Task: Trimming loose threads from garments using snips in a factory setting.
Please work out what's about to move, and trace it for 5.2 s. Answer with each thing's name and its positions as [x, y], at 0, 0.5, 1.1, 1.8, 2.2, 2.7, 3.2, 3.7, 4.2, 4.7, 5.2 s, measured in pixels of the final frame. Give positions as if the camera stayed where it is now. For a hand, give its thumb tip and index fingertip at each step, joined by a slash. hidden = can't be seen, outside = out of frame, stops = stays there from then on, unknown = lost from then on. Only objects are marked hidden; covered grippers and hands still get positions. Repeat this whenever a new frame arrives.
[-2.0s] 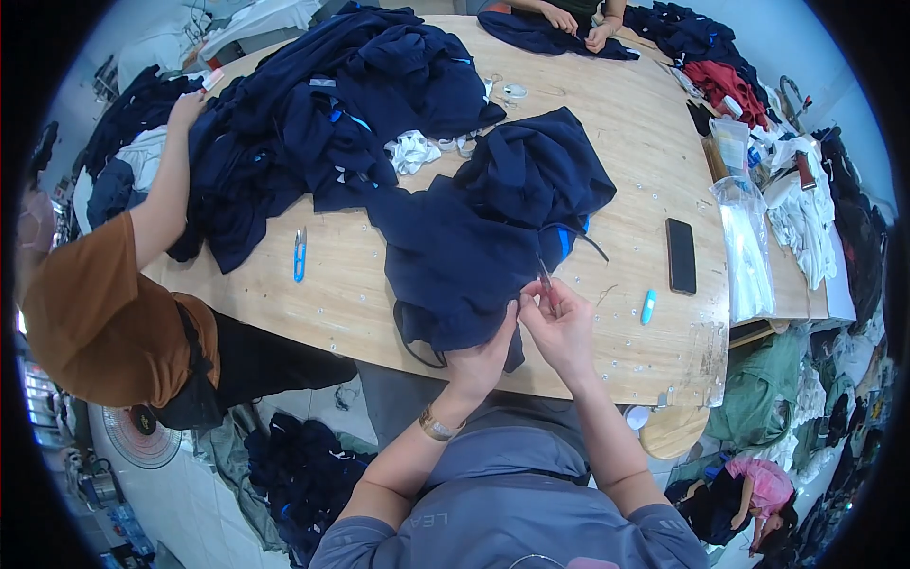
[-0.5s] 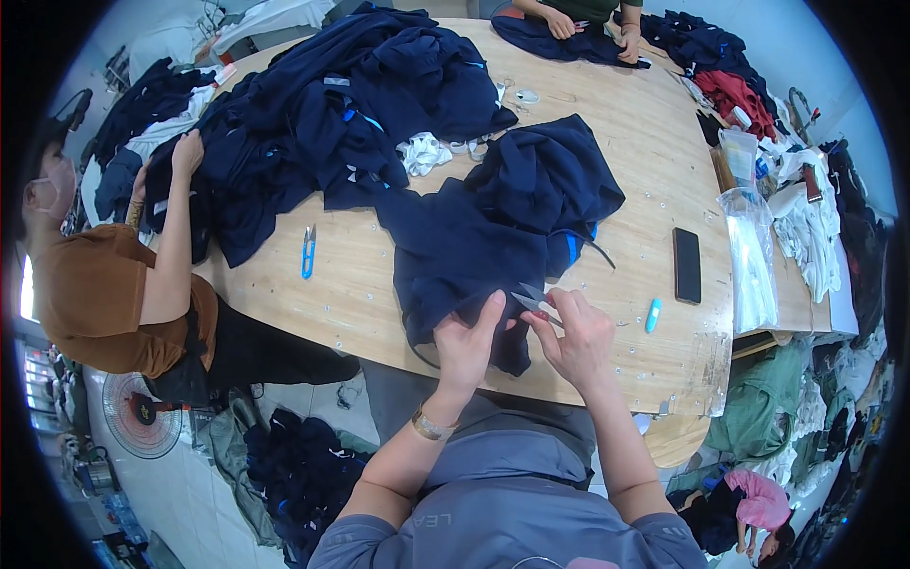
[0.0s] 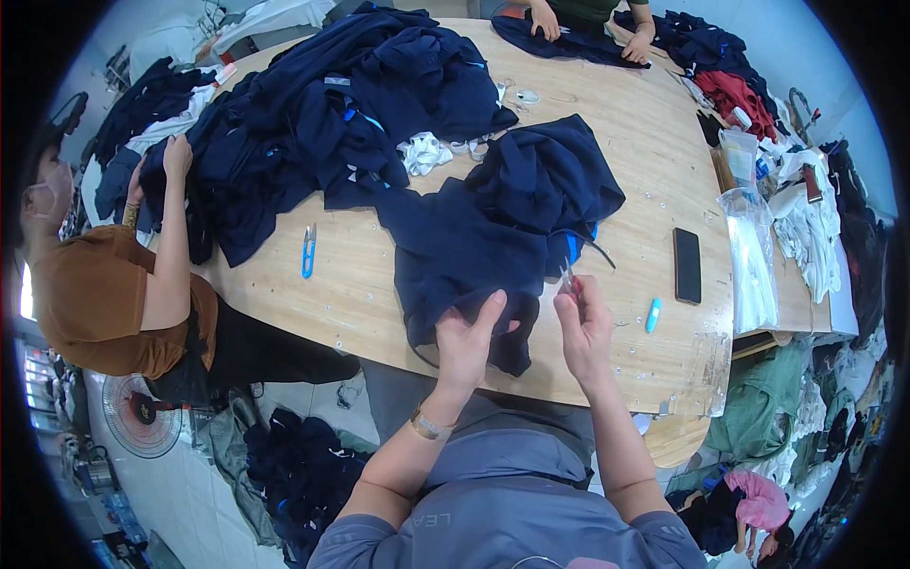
red thread snips: [569, 282] [552, 294] [567, 277] [546, 313] [537, 308] [537, 311] [564, 286] [531, 303] [550, 294] [555, 289] [544, 294]
left hand: [500, 294]/[490, 275] [505, 299]/[495, 272] [490, 288]/[493, 280] [487, 281]/[485, 266] [493, 287]/[484, 268] [491, 284]/[481, 264] [494, 284]/[486, 266] [516, 302]/[502, 290] [494, 287]/[484, 273] stops
right hand: [554, 294]/[563, 291] [522, 297]/[524, 285] [541, 286]/[541, 294] [521, 331]/[540, 314] [527, 315]/[551, 311] [527, 319]/[554, 315] [544, 295]/[551, 300] [525, 301]/[529, 298] [526, 297]/[526, 296] [525, 301]/[527, 299] [518, 299]/[526, 298]

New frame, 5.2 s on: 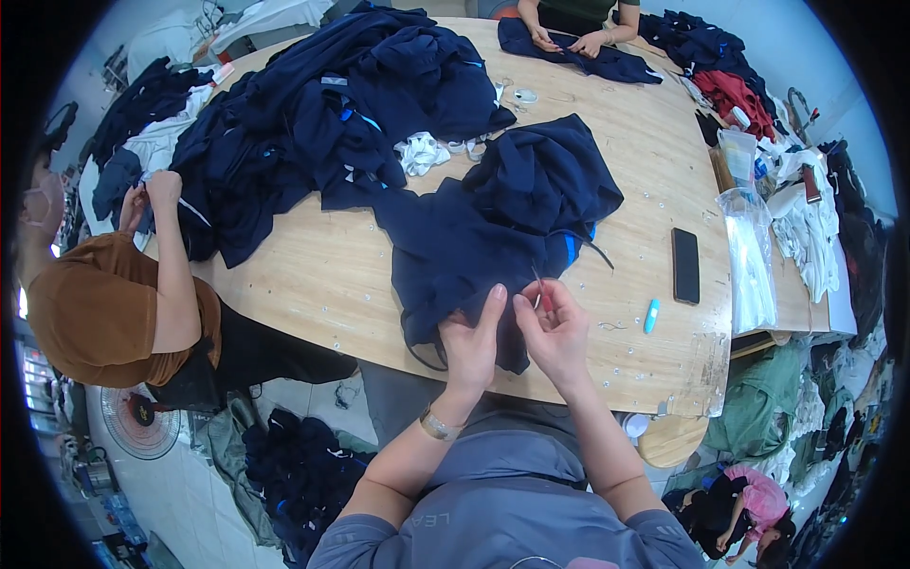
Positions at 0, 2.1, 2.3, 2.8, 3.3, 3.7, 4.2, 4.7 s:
red thread snips: [543, 294] [527, 321] [531, 337] [555, 296] [560, 285] [550, 292] [571, 277] [537, 307]
left hand: [497, 291]/[488, 276] [503, 289]/[504, 286] [500, 284]/[500, 275] stops
right hand: [517, 300]/[525, 299] [532, 320]/[519, 295] [531, 324]/[520, 310] [526, 301]/[524, 298] [529, 294]/[527, 293] [524, 299]/[523, 300] [549, 298]/[545, 299] [528, 317]/[551, 309]

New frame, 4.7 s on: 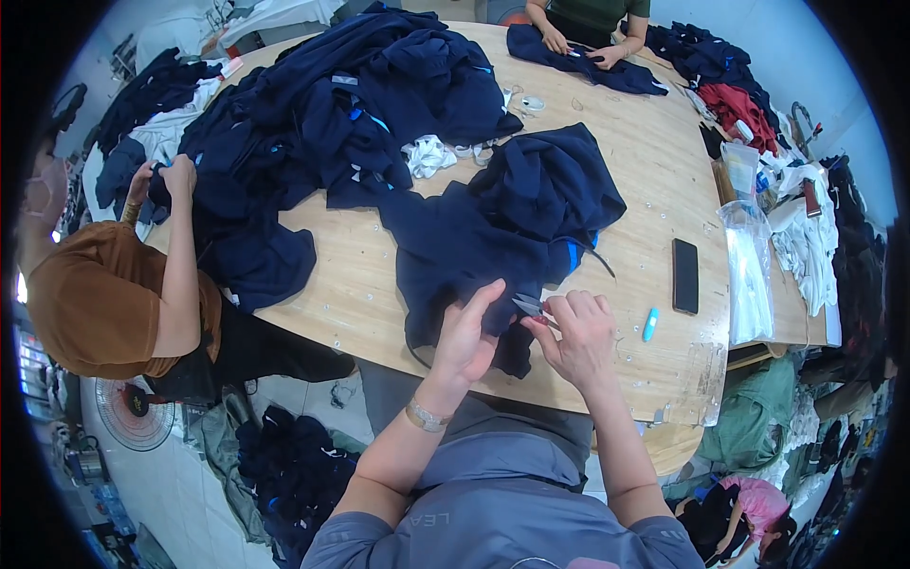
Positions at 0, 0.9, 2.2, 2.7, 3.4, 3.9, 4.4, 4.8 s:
navy shorts with drawstring: [465, 269] [464, 268] [460, 271] [468, 270] [477, 268] [491, 259] [473, 269] [469, 265]
red thread snips: [539, 312] [539, 312] [554, 297] [520, 294] [535, 291] [564, 300] [552, 311] [542, 319]
left hand: [495, 284]/[500, 282] [505, 286]/[501, 275] [504, 290]/[487, 276] [492, 293]/[494, 286] [514, 293]/[505, 287] [510, 280]/[531, 278] [484, 277]/[517, 291] [486, 279]/[507, 288]
right hand: [530, 321]/[553, 314] [531, 325]/[556, 318] [523, 310]/[522, 313] [507, 300]/[511, 295] [526, 295]/[530, 293] [553, 298]/[551, 299] [552, 327]/[550, 323] [530, 329]/[553, 323]

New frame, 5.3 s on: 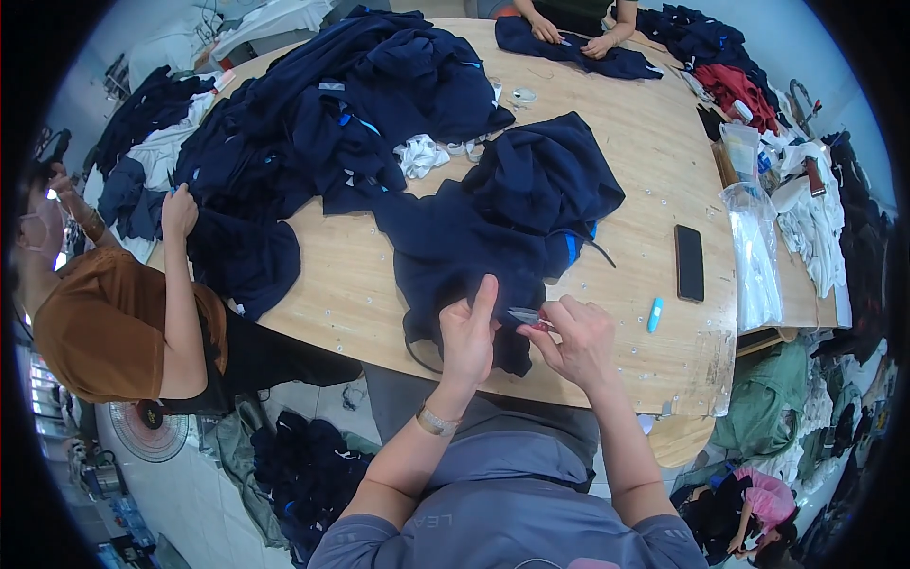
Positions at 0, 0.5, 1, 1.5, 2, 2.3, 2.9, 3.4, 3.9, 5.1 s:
navy shorts with drawstring: [462, 265] [464, 264] [463, 265] [462, 265] [465, 268] [467, 266] [463, 271] [478, 272] [486, 280] [484, 278]
red thread snips: [532, 319] [569, 293] [551, 321] [556, 295] [554, 294] [558, 295] [568, 296] [591, 260] [606, 281] [633, 304]
left hand: [483, 281]/[498, 309] [480, 278]/[506, 289] [474, 275]/[506, 285] [497, 288]/[507, 278] [473, 280]/[513, 279] [461, 293]/[507, 296] [459, 286]/[482, 284] [469, 260]/[470, 281] [437, 230]/[412, 253] [499, 340]/[510, 331]
right hand: [524, 329]/[549, 322] [557, 297]/[558, 290] [527, 308]/[535, 303] [538, 301]/[551, 300] [527, 301]/[547, 286] [539, 323]/[535, 312] [531, 298]/[533, 296] [569, 262]/[592, 240] [592, 300]/[598, 296] [576, 303]/[574, 306]

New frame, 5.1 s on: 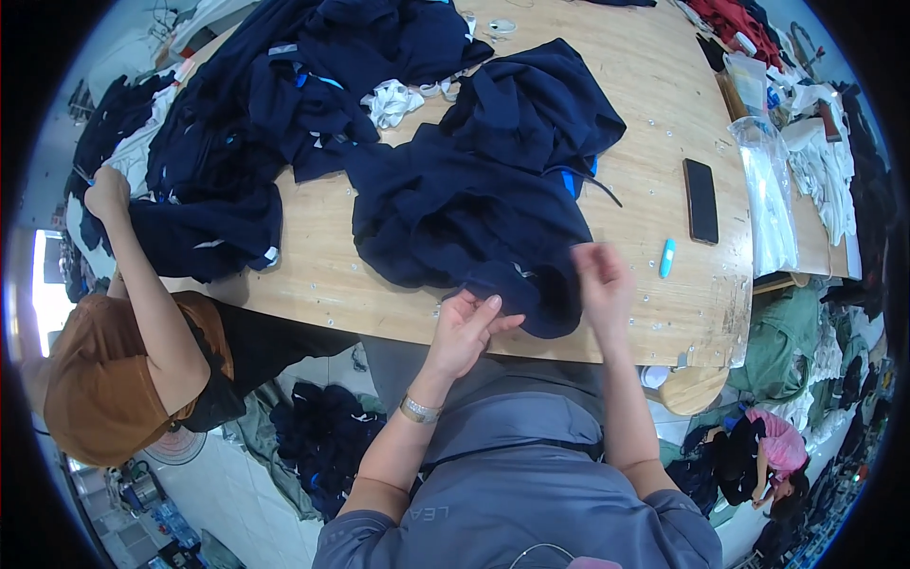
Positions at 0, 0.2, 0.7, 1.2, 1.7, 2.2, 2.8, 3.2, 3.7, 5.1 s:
red thread snips: [642, 248] [647, 251] [509, 300] [575, 264] [541, 302] [535, 302] [556, 277] [555, 266] [555, 269] [539, 297]
left hand: [495, 299]/[506, 287] [504, 309]/[509, 300] [463, 292]/[503, 289] [471, 283]/[503, 282] [482, 288]/[502, 282] [485, 292]/[502, 286] [506, 304]/[511, 279] [509, 305]/[514, 280] [507, 304]/[510, 275] [489, 314]/[501, 289]
right hand: [579, 250]/[576, 253] [630, 248]/[637, 254] [513, 299]/[501, 283] [556, 267]/[557, 270] [527, 312]/[554, 308] [519, 317]/[549, 311] [525, 291]/[529, 287] [531, 280]/[529, 291] [538, 280]/[534, 292] [531, 309]/[517, 261]

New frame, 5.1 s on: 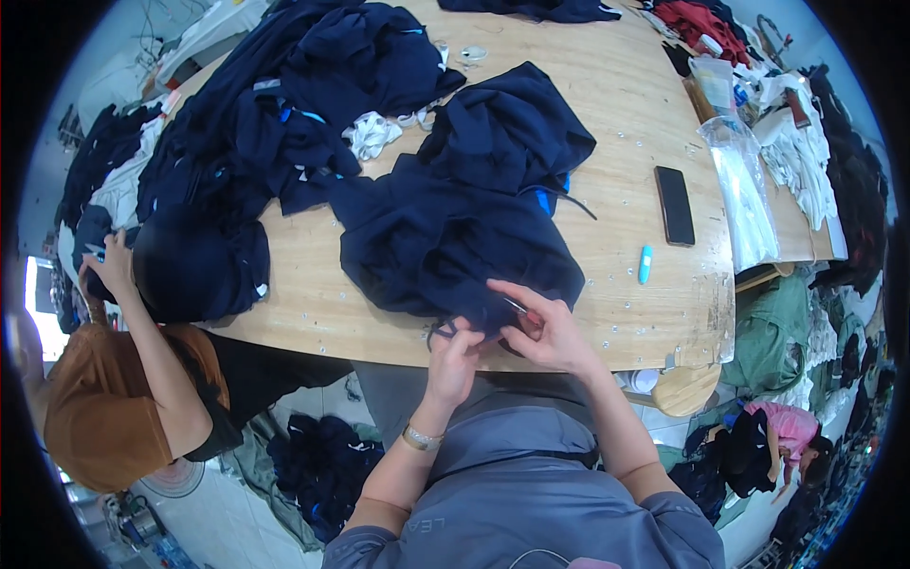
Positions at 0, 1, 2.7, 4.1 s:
navy shorts with drawstring: [458, 253] [463, 273] [356, 321] [404, 333]
red thread snips: [523, 312] [538, 350] hidden [592, 269]
white fabric strip: [422, 117] [422, 117] [389, 76] hidden
left hand: [477, 331]/[486, 307] [503, 352]/[515, 300] [425, 296]/[421, 277] [506, 317]/[478, 245]
right hand: [516, 323]/[500, 278] [498, 370]/[499, 343] [393, 52]/[381, 49] [517, 277]/[511, 245]

